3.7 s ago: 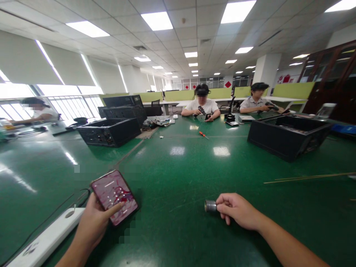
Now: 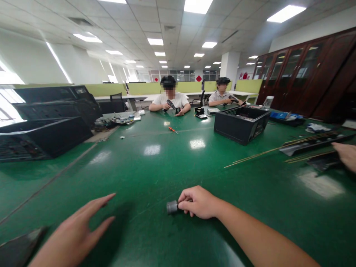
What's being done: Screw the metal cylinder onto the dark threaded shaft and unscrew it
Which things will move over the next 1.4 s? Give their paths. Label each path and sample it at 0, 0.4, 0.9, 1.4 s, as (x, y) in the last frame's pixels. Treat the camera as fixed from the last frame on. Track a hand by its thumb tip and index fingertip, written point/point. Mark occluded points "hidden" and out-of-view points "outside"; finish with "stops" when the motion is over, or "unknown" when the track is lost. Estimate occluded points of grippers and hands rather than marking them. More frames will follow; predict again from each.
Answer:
left hand: (131, 218)/(130, 192) (173, 209)/(176, 200) (171, 209)/(173, 201) (171, 208)/(173, 199)
right hand: (180, 208)/(179, 207) (181, 209)/(177, 205) (181, 206)/(180, 202) (183, 205)/(183, 201)

